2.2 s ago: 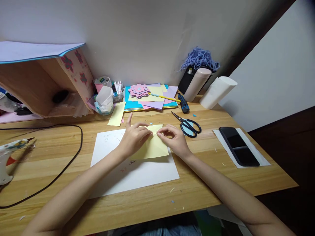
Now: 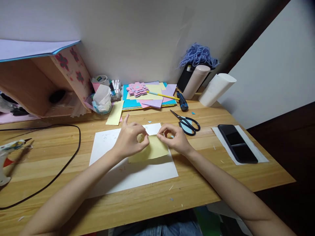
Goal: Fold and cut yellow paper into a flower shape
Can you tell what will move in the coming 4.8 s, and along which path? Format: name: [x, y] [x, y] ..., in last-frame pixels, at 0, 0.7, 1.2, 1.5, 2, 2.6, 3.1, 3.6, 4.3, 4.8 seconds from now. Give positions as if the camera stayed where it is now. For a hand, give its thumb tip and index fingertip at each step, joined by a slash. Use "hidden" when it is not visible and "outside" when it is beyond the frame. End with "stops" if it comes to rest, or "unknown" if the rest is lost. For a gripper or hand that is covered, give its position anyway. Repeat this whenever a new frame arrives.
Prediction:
yellow origami paper: [150, 148] [149, 132] [144, 119] [140, 118] [145, 124] [148, 129] [145, 126] [144, 132] [154, 125] [156, 129]
left hand: [147, 137]/[148, 139] [146, 129]/[146, 118] unknown
right hand: [159, 135]/[159, 136] [164, 129]/[164, 130] [167, 125]/[168, 124] [163, 130]/[164, 129] [162, 132]/[161, 132] [161, 131]/[161, 126] [158, 136]/[158, 134] [162, 131]/[170, 111] [164, 133]/[159, 123] [157, 142]/[152, 133]

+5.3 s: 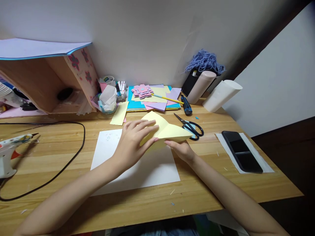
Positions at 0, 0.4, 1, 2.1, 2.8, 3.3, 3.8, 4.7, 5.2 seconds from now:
yellow origami paper: [161, 131] [163, 133] [161, 139] [159, 134] [161, 138] [158, 135] [159, 139] stops
left hand: [157, 140]/[162, 128] [158, 140]/[161, 129] [156, 139]/[161, 134] [152, 140]/[161, 142] [160, 146]/[162, 136] [157, 142]/[163, 142] [157, 143]/[162, 145] [156, 149]/[163, 148] [157, 141]/[162, 125]
right hand: [165, 141]/[161, 130] [170, 140]/[161, 130] [165, 139]/[160, 129] [169, 139]/[166, 127] [170, 138]/[170, 137] [166, 141]/[165, 140] [169, 139]/[168, 138] [165, 136]/[161, 135] [167, 133]/[162, 126]

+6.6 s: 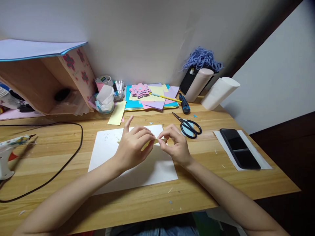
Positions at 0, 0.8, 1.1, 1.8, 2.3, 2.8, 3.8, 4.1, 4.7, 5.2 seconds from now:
yellow origami paper: [155, 140] [151, 147] [152, 123] [149, 132] [150, 133] [147, 131] [147, 136] [148, 139] [151, 136] [150, 135]
left hand: [152, 141]/[156, 142] [146, 136]/[150, 136] [132, 113]/[136, 120] [143, 129]/[148, 124] [144, 128]/[148, 122] [143, 127]/[147, 124] [144, 127]/[151, 128] [146, 130]/[153, 132] [148, 146]/[145, 125] [146, 140]/[146, 137]
right hand: [159, 140]/[158, 140] [163, 133]/[162, 134] [173, 122]/[172, 121] [167, 125]/[165, 124] [162, 132]/[161, 131] [156, 140]/[157, 133] [158, 139]/[159, 139] [158, 139]/[159, 139] [160, 133]/[162, 134] [158, 136]/[159, 136]

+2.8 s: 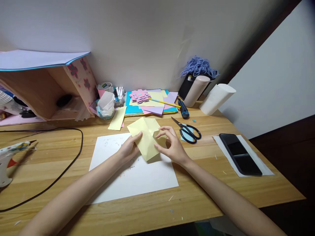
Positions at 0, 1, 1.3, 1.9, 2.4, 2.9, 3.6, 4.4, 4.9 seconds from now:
yellow origami paper: [147, 136] [147, 141] [148, 144] [151, 142] [150, 140] [150, 143] stops
left hand: [143, 133]/[147, 129] [144, 132]/[151, 134] [146, 135]/[153, 137] [148, 151]/[145, 130] [146, 146]/[146, 142] [146, 143]/[145, 140] [149, 145]/[148, 144] [149, 146]/[149, 143] [148, 146]/[144, 138]
right hand: [156, 145]/[157, 139] [158, 144]/[159, 144] [157, 145]/[159, 144] [160, 139]/[162, 140] [158, 142]/[159, 142] [156, 142]/[158, 142] [155, 146]/[148, 138] [156, 148]/[153, 144] [157, 148]/[155, 143]

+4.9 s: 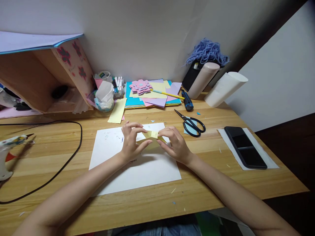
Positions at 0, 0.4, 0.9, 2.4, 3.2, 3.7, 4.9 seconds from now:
left hand: [150, 139]/[146, 132] [149, 138]/[148, 137] [151, 140]/[148, 139] [152, 140]/[153, 136] [153, 141]/[154, 139] [154, 142]/[156, 138] [155, 144]/[158, 136]

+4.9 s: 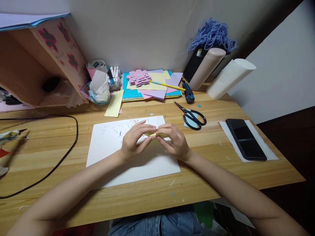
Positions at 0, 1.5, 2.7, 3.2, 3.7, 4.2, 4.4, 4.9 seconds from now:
yellow origami paper: [155, 135] [154, 127] [158, 138] [156, 142] [156, 138] [156, 135] [155, 135] [151, 124]
left hand: [153, 138]/[157, 130] [148, 132]/[158, 129] [157, 136]/[156, 137] [155, 132]/[154, 136] [152, 126]/[153, 135] [157, 139]/[154, 136] [155, 137]/[155, 136] [150, 127]/[148, 123]
right hand: [159, 138]/[156, 135] [162, 133]/[160, 133] [161, 134]/[162, 134] [161, 129]/[161, 129] [159, 127]/[161, 131] [160, 125]/[159, 126] [159, 126]/[161, 129] [156, 128]/[160, 131]

